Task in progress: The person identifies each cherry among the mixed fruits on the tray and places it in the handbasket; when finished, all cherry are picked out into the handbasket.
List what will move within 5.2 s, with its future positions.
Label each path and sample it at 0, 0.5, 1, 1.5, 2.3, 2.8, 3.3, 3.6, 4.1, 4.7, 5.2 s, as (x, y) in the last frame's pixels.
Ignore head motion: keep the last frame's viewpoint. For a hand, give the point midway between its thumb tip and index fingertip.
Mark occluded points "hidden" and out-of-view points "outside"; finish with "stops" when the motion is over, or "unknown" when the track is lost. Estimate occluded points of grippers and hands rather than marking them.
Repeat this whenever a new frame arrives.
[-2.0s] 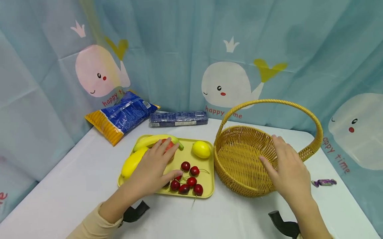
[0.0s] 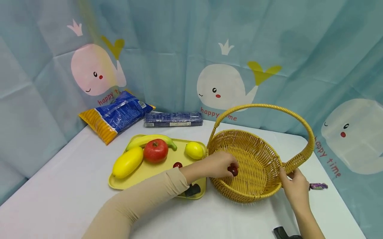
dark red cherry: (233, 171) (235, 179) (232, 179) stops
red cherry: hidden hidden hidden (169, 176) (165, 166) (191, 157) (229, 160) (229, 160) (225, 165) stops
left hand: (233, 175) (232, 186) (192, 168) (165, 177) (163, 168) (190, 161) (228, 163) (225, 164) (224, 163) (162, 170) (159, 183)

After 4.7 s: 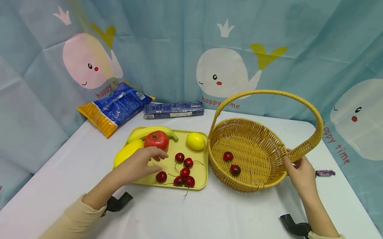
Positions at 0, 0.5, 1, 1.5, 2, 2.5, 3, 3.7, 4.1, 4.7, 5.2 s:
red cherry: (161, 177) (161, 174) (167, 165) (222, 153) (245, 159) (244, 165) stops
red cherry: (180, 157) (180, 157) (180, 157) (180, 157) (180, 157) (180, 157) (180, 157) (180, 157) (180, 157) (181, 149) (215, 143)
left hand: (163, 164) (160, 177) (165, 168) (220, 157) (241, 163) (242, 168) (229, 149) (181, 155) (181, 160) (182, 154) (217, 148)

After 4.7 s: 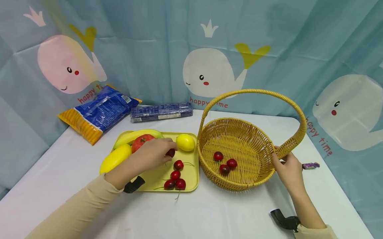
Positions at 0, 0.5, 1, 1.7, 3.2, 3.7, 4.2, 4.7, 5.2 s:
red cherry: (171, 153) (204, 145) hidden hidden (212, 162) stops
red cherry: (178, 165) (178, 165) hidden hidden (180, 154) (204, 149) (224, 152) (221, 153) (218, 153)
left hand: (171, 157) (206, 149) (216, 156) (216, 157) (180, 157) (204, 152) (223, 153) (217, 151) (218, 156)

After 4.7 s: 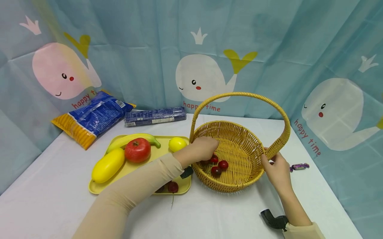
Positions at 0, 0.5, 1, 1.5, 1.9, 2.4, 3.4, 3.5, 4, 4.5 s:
red cherry: (166, 179) (166, 179) (166, 179) (166, 180) (168, 168) (203, 156) (232, 174) (231, 175) (226, 175) (226, 175)
left hand: (208, 153) (210, 157) (181, 171) (164, 183) (167, 172) (200, 160) (230, 177) (228, 178) (226, 167) (166, 166)

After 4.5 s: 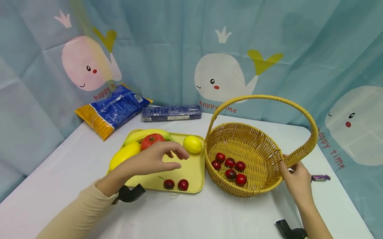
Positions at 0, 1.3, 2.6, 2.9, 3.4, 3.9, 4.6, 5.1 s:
red cherry: (169, 184) (170, 184) (243, 152) (251, 149) (259, 151) (254, 168) (251, 170) (251, 170)
left hand: (182, 164) (167, 186) (242, 154) (249, 153) (257, 156) (249, 172) (254, 166) (202, 174)

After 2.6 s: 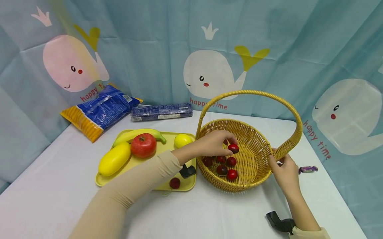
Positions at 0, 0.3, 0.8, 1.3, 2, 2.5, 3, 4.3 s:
red cherry: (233, 148) (241, 145) (249, 147) (245, 164) (242, 166) stops
red cherry: (175, 183) (175, 183) (175, 183) (175, 183) (175, 183) (175, 183) (174, 183) (242, 145)
left hand: (232, 150) (239, 148) (247, 151) (240, 167) (244, 161) (192, 171) (171, 184) (241, 150)

